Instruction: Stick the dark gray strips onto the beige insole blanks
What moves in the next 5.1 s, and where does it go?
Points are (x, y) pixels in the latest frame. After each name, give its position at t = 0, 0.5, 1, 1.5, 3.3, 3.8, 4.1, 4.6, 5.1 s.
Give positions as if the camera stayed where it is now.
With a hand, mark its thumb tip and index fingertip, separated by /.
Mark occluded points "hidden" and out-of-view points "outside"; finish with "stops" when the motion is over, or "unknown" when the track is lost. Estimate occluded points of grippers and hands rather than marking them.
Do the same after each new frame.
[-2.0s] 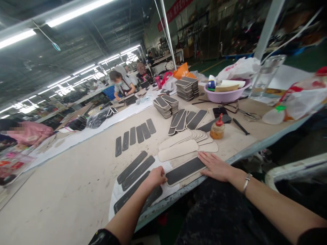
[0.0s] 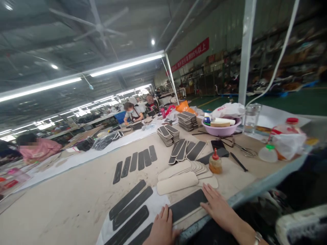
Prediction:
beige insole with dark gray strip: (187, 206) (189, 206) (175, 150) (172, 147) stops
dark gray strip: (118, 172) (118, 172) (118, 172) (118, 172) hidden (117, 172) (125, 180) (163, 215) (170, 213)
beige insole blank: (177, 183) (177, 183) (177, 183) (180, 183) hidden hidden (182, 211) stops
left hand: (177, 232)/(172, 212) (178, 223)/(171, 219) (169, 151)/(168, 154) (174, 193)/(173, 179) unknown

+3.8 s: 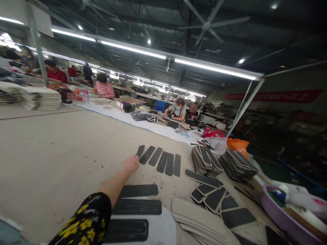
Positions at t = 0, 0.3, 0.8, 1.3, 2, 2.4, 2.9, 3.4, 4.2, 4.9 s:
dark gray strip: (139, 152) (151, 172) outside outside outside outside outside outside stops
left hand: (139, 161)/(137, 161) (145, 171)/(145, 172) outside outside (162, 242)/outside outside outside outside stops

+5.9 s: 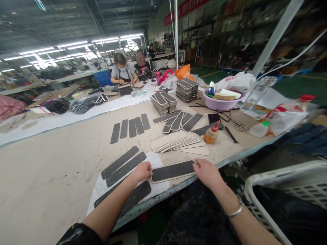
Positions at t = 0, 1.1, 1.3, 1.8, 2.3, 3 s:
dark gray strip: (174, 171) (171, 172) (173, 170) (170, 171) (171, 170) (171, 164)
beige insole blank: (174, 173) (172, 174) (174, 173) (173, 172) (174, 172) (174, 165)
left hand: (150, 175)/(150, 172) (194, 180)/(184, 165) (180, 184)/(171, 169) (172, 189)/(163, 172) (171, 188)/(163, 171) (165, 163)/(160, 166)
right hand: (193, 167)/(192, 163) (187, 177)/(184, 165) (182, 180)/(184, 164) (174, 185)/(174, 168) unknown

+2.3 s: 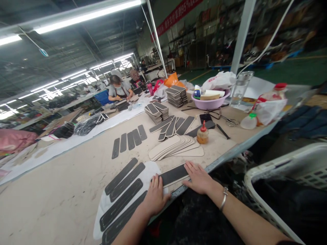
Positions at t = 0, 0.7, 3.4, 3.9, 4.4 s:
dark gray strip: (173, 176) (171, 169) (162, 124) stops
beige insole blank: (173, 178) (171, 171) (162, 125) stops
dark gray strip: (115, 148) (115, 148) (111, 150) (107, 150) (120, 160)
left hand: (169, 194)/(161, 178) (160, 170)/(156, 174) (118, 153)/(117, 153) (109, 155)/(110, 155) (99, 164)/(101, 166)

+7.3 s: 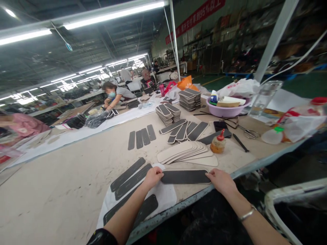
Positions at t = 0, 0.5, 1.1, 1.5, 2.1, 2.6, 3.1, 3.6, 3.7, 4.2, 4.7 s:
left hand: (162, 174)/(161, 175) (162, 173)/(163, 175) (162, 173)/(162, 174) (163, 175)/(163, 172) (162, 177)/(162, 176) (162, 174)/(162, 172) (184, 173)/(185, 173) stops

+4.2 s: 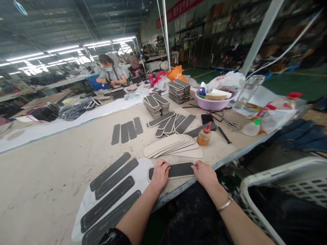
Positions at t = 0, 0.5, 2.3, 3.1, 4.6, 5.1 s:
dark gray strip: (173, 171) (173, 171) (172, 171) (171, 173) hidden (167, 183)
beige insole blank: (173, 173) (173, 173) (174, 174) (171, 176) hidden (164, 190)
left hand: (169, 167)/(171, 167) (168, 167)/(171, 168) (151, 173)/(148, 173) (148, 173)/(145, 174) unknown

